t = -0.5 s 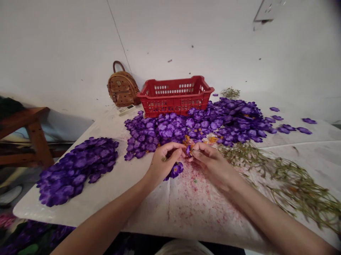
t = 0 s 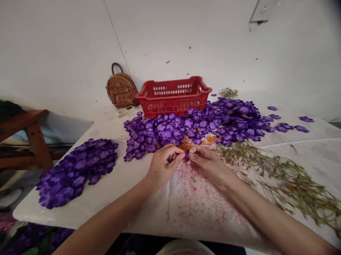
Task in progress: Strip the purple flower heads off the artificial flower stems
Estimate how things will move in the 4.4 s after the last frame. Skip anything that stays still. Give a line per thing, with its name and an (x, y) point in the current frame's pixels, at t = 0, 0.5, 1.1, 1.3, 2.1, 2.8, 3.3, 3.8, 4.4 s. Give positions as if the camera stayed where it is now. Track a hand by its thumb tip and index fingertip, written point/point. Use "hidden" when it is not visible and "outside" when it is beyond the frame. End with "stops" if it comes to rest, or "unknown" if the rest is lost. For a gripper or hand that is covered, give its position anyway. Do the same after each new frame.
green stem sprig with purple flowers: (168, 165) (172, 173) (132, 158) (131, 158) hidden hidden hidden hidden hidden
left hand: (183, 154)/(184, 158) (186, 152)/(182, 157) (141, 157)/(141, 154) (135, 157)/(138, 157) (145, 139)/(145, 134) (143, 133)/(142, 132) (146, 137)/(140, 140) (140, 140)/(144, 138) (132, 138)/(130, 140)
right hand: (187, 153)/(192, 158) (182, 160)/(186, 154) (188, 156)/(190, 162) stops

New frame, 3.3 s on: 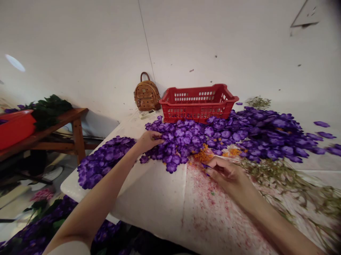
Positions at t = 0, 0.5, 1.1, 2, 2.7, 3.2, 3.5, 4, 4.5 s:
green stem sprig with purple flowers: hidden hidden hidden (170, 167) (185, 174) (189, 174) (190, 170) (193, 174) (194, 178)
small purple fabric flower: (206, 166) (205, 166) (204, 166) (210, 153) (208, 156) (210, 156) (210, 156) (211, 158) (210, 155)
large purple fabric flower: hidden hidden hidden (191, 150) (207, 159) (209, 158) (209, 157) (210, 160) (209, 156)
left hand: (166, 140)/(159, 143) (161, 142)/(164, 141) (152, 140)/(150, 141) (187, 149)/(182, 155) (206, 158)/(202, 163) (204, 157)/(204, 157) (204, 159)/(206, 163) (204, 157)/(205, 160) (209, 157)/(203, 161)
right hand: (207, 167)/(210, 176) (207, 167)/(211, 176) (206, 167)/(210, 176) (210, 157)/(213, 161) (211, 157)/(215, 163) (212, 156)/(219, 163) (211, 157)/(217, 165) (215, 154)/(219, 164) (207, 162)/(211, 159)

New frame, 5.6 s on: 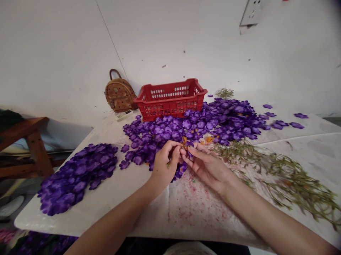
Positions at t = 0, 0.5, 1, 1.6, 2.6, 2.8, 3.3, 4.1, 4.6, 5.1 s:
green stem sprig with purple flowers: (179, 169) (180, 166) (179, 166) (176, 175) (169, 190) stops
small purple fabric flower: hidden (190, 149) (188, 149) (183, 164) hidden hidden hidden hidden hidden hidden
large purple fabric flower: hidden (190, 151) (188, 151) (183, 165) hidden hidden hidden hidden hidden hidden
left hand: (180, 148)/(182, 150) (181, 150)/(184, 153) (182, 153)/(186, 154) (178, 165)/(183, 168) (178, 150)/(181, 150) (183, 150)/(185, 151) (182, 149)/(184, 150) (183, 149)/(184, 155) (183, 149)/(183, 152) (185, 151)/(185, 151)
right hand: (189, 147)/(195, 149) (191, 147)/(193, 154) (190, 150)/(194, 156) (190, 156)/(190, 160) (185, 148)/(189, 153) (186, 148)/(189, 153) (185, 149)/(186, 150) (187, 149)/(186, 153) (186, 148)/(189, 153) (184, 150)/(189, 153)

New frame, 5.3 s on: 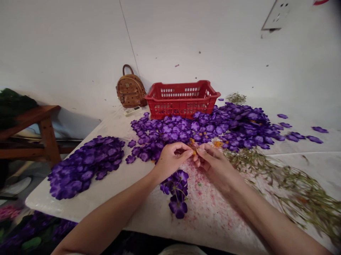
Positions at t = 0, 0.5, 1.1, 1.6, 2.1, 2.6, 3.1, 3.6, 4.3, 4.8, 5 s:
small purple fabric flower: hidden hidden hidden (185, 150) (189, 153) (195, 152) (193, 152) (194, 152) (196, 148) stops
large purple fabric flower: hidden hidden hidden hidden hidden hidden hidden hidden hidden (157, 134) (167, 138)
left hand: (194, 152)/(193, 154) (191, 151)/(192, 153) (157, 139)/(158, 141) (184, 145)/(183, 147) (189, 148)/(189, 151) (190, 152)/(191, 152) (191, 152)/(190, 155) (193, 154)/(191, 159) (150, 129)/(150, 132) (159, 133)/(156, 136) (168, 137)/(163, 140)

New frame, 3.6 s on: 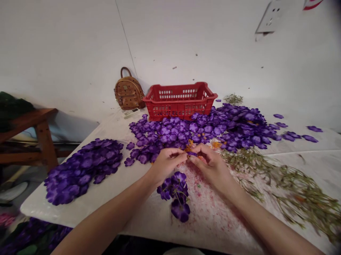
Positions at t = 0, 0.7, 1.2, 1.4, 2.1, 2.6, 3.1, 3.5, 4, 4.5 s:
small purple fabric flower: (192, 154) (193, 149) (194, 148) (194, 147) (194, 148) (192, 149) (191, 153) (195, 153) (192, 150) (192, 151)
large purple fabric flower: hidden hidden (154, 136) (165, 140) (189, 154) (189, 156) (190, 155) (195, 154) (191, 151) (192, 153)
left hand: (190, 155)/(189, 161) (148, 131)/(148, 134) (157, 135)/(154, 138) (165, 139)/(161, 142) (187, 149)/(188, 153) (188, 148)/(187, 153) (190, 149)/(190, 156) (190, 153)/(192, 153) (189, 151)/(188, 153) (192, 152)/(189, 156)
right hand: (191, 156)/(192, 159) (195, 153)/(198, 157) (195, 150)/(198, 156) (196, 149)/(199, 155) (196, 151)/(199, 157) (195, 151)/(198, 156) (195, 153)/(197, 159) (196, 152)/(200, 157) (197, 147)/(197, 153) (187, 160)/(192, 155)

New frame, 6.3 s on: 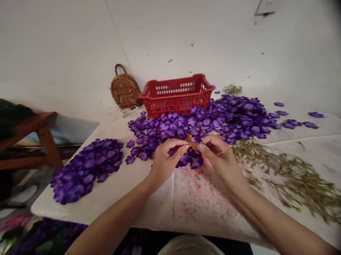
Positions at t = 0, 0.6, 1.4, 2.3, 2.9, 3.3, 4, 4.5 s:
green stem sprig with purple flowers: (189, 159) (192, 159) (191, 159) (190, 158) (190, 161) (188, 162) (188, 161) (182, 148)
left hand: (188, 145)/(190, 146) (189, 148)/(192, 150) (190, 150)/(192, 151) (190, 148)/(192, 148) (189, 149)/(191, 152) (188, 151)/(191, 154) (186, 149)/(189, 151) (180, 141)/(178, 139)
right hand: (198, 144)/(201, 152) (197, 146)/(200, 153) (194, 149)/(203, 157) (196, 147)/(202, 153) (196, 149)/(203, 157) (193, 151)/(198, 157) (188, 148)/(197, 156) (191, 145)/(190, 147)

